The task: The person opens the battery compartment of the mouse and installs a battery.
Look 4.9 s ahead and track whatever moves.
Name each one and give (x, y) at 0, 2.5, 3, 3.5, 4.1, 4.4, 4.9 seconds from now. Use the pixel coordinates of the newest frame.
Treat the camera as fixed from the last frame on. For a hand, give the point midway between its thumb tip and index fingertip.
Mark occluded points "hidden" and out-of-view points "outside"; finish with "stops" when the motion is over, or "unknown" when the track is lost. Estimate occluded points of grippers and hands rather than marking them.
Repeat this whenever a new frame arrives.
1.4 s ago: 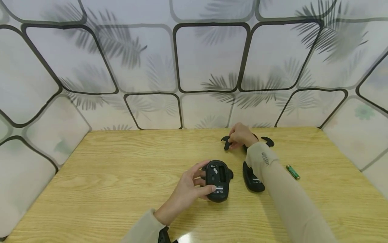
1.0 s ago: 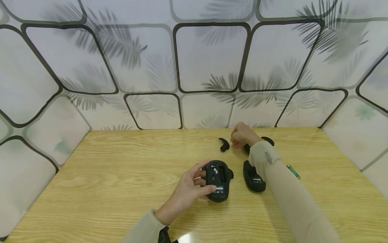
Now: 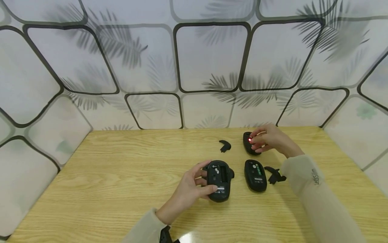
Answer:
green AA battery: (294, 171) (294, 171) (294, 171) (295, 171) (286, 157) (278, 152) (263, 153)
right hand: (249, 138) (293, 165) unknown

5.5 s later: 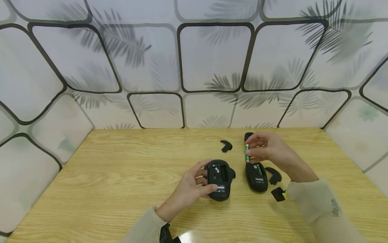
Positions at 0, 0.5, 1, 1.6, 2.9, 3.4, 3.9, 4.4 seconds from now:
green AA battery: (247, 153) (238, 156) (229, 160) (226, 164) (221, 173) (222, 173) (222, 173) (222, 170)
right hand: (245, 148) (235, 151) (229, 154) (226, 157) (216, 169) stops

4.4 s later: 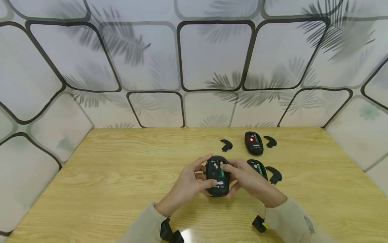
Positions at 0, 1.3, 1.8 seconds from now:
black wireless mouse: (218, 175) (214, 142) hidden
green AA battery: (222, 169) (219, 138) hidden
left hand: (215, 168) (211, 137) unknown
right hand: (217, 167) (217, 133) unknown

